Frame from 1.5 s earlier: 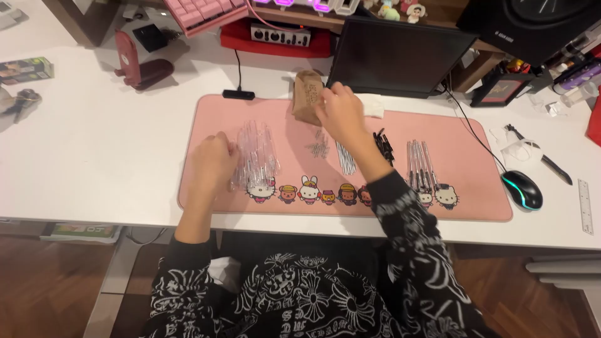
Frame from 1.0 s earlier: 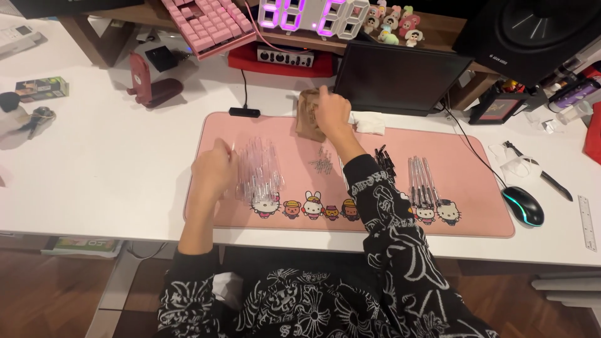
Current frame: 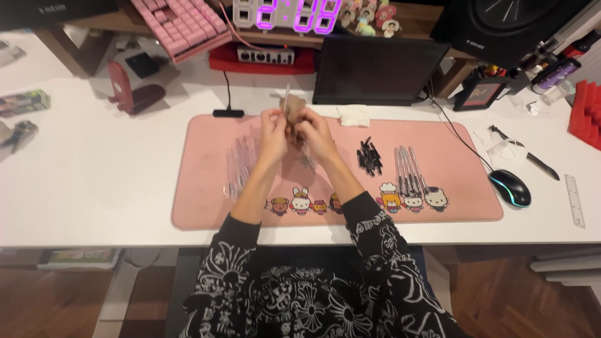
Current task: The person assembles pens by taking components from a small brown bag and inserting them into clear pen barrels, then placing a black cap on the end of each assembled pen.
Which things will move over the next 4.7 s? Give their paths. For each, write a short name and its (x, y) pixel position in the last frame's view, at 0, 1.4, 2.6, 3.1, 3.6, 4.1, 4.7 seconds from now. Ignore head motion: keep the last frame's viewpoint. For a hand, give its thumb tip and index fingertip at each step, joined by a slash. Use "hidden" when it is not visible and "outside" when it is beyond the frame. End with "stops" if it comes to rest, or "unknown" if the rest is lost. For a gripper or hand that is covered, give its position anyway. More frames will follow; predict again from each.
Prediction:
clear pen barrel: (285, 103) (293, 116) (294, 109) (297, 119) stops
left hand: (282, 115)/(282, 111) (288, 126)/(285, 127) (293, 132)/(288, 128) (296, 131)/(292, 136) (292, 129)/(289, 138) (296, 137)/(288, 145) (295, 133)/(291, 139)
right hand: (295, 127)/(292, 123) (290, 112)/(289, 112) (294, 109)/(290, 114) (311, 107)/(307, 103) (301, 113)/(295, 112) (320, 103)/(316, 105) (310, 108)/(307, 106)

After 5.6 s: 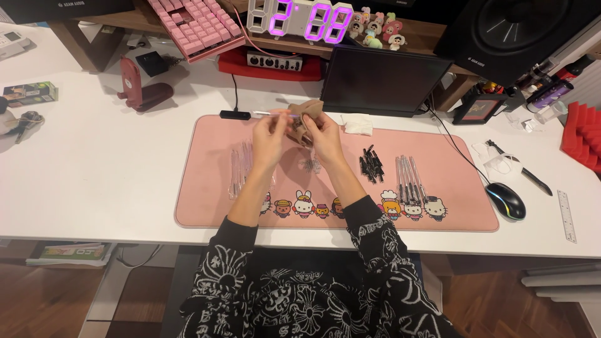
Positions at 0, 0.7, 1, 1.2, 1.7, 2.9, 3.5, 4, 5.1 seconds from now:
clear pen barrel: (276, 115) (306, 124) (303, 122) (307, 122) (307, 121) (309, 122) (311, 124) (308, 123) (281, 105)
left hand: (284, 115)/(290, 111) (307, 134)/(302, 142) (304, 132)/(299, 139) (305, 138)/(299, 145) (304, 137)/(297, 144) (306, 134)/(305, 143) (307, 136)/(305, 144) (304, 134)/(305, 143) (280, 111)/(288, 122)
right hand: (306, 115)/(306, 109) (314, 110)/(311, 107) (307, 116)/(303, 112) (316, 111)/(310, 109) (314, 113)/(315, 109) (315, 112)/(314, 106) (318, 112)/(317, 107) (316, 112)/(317, 112) (307, 148)/(305, 148)

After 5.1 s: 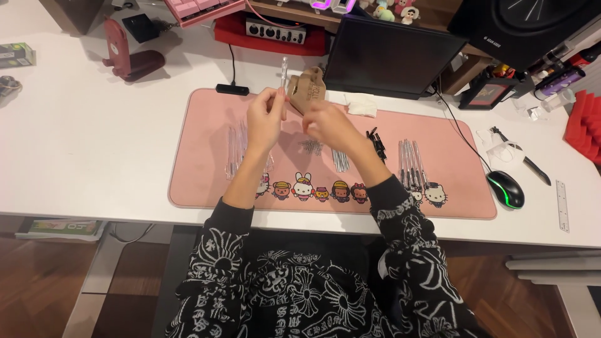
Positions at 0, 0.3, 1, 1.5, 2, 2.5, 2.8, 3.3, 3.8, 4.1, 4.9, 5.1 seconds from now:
clear pen barrel: (284, 83) (286, 84) (287, 85) (287, 86) (288, 86) (291, 91) (315, 115) (324, 122) stops
small metal spring: hidden hidden hidden hidden hidden (313, 101) (334, 104) (341, 105) (339, 106) stops
left hand: (282, 90)/(290, 101) (284, 90)/(290, 102) (286, 91)/(291, 103) (286, 91)/(291, 104) (286, 91)/(291, 104) (291, 97)/(297, 103) (313, 125)/(317, 126) stops
right hand: (308, 130)/(306, 130) (299, 144)/(302, 140) (299, 144)/(300, 140) (296, 142)/(297, 137) (297, 138)/(297, 132) (314, 104)/(308, 97) (339, 101)/(339, 96) (349, 102)/(351, 97) (346, 103)/(349, 100) (346, 104)/(348, 100) (339, 107)/(341, 103) (339, 107)/(340, 103)

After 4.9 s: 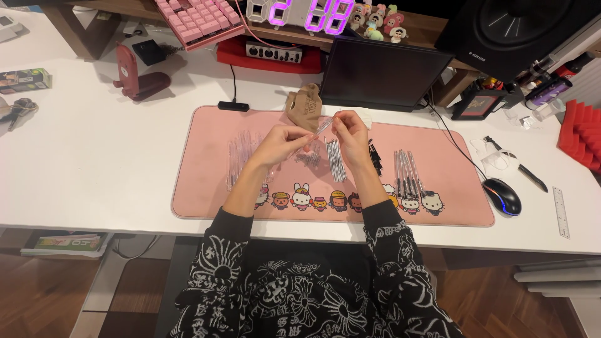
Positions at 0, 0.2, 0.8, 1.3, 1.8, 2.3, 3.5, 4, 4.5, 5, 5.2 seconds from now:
clear pen barrel: (318, 132) (319, 132) (318, 132) (317, 132) (317, 132) (316, 132) (319, 196) stops
left hand: (312, 139)/(318, 137) (313, 140)/(318, 136) (312, 139)/(317, 137) (312, 138)/(317, 136) (312, 138)/(317, 136) (312, 138)/(317, 136) (313, 205)/(311, 199) (312, 206)/(314, 195) (313, 205)/(315, 192) stops
right hand: (335, 119)/(337, 115) (335, 119)/(335, 116) (333, 121)/(333, 117) (332, 122)/(332, 117) (330, 121)/(330, 116) (330, 121)/(330, 116) (340, 153)/(343, 157) (343, 154)/(346, 157) (341, 153)/(344, 153) stops

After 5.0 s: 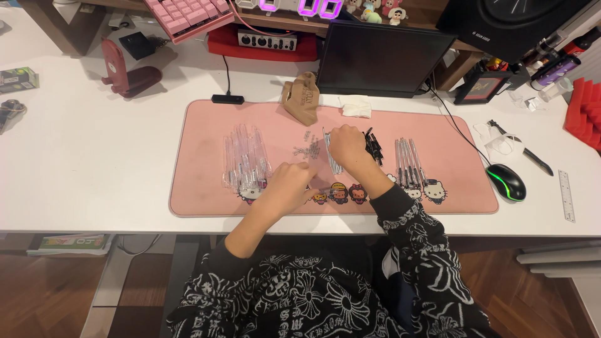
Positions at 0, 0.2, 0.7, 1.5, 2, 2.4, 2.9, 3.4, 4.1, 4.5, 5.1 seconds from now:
brown paper napkin: (300, 99) (300, 99) (300, 99) (300, 99) (300, 99) (300, 99) (290, 100) (292, 99) (294, 91) (295, 90) (288, 97)
thin white ink refill: hidden hidden hidden (317, 135) (280, 104) (255, 102) (258, 102) (259, 104) (280, 85) (280, 96) (282, 100)
left hand: (313, 193)/(313, 180) (313, 192)/(313, 178) (312, 190)/(312, 178) (304, 164)/(301, 161) (282, 115)/(285, 117) (259, 107)/(263, 113) (262, 109)/(265, 113) (263, 110)/(265, 114) (284, 91)/(285, 96) (282, 101)/(286, 106) (284, 103)/(289, 108)
right hand: (338, 141)/(341, 141) (338, 140)/(341, 141) (338, 139)/(341, 139) (325, 136)/(330, 136) (281, 103)/(279, 103) (293, 82)/(293, 77) (294, 98)/(304, 83) (308, 89)/(312, 81) (303, 80)/(312, 75) (307, 86)/(309, 66) (292, 92)/(289, 87)

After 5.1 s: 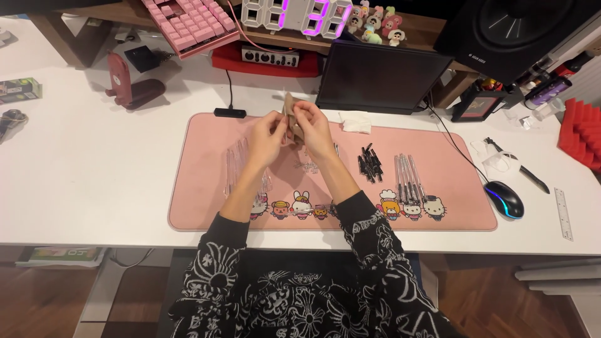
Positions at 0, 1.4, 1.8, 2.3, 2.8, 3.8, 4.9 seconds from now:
thin white ink refill: (285, 116) (293, 123) (293, 122) (294, 125) (291, 120) (265, 108) (297, 119)
left hand: (286, 119)/(292, 124) (294, 128)/(294, 127) (293, 130)/(293, 129) (293, 131)/(296, 133) (286, 127)/(288, 126) (280, 110)/(282, 111) (293, 128)/(293, 128)
right hand: (294, 109)/(292, 105) (296, 113)/(293, 115) (302, 113)/(298, 114) (303, 111)/(300, 113) (306, 108)/(303, 108) (294, 116)/(295, 118) (301, 111)/(297, 113)

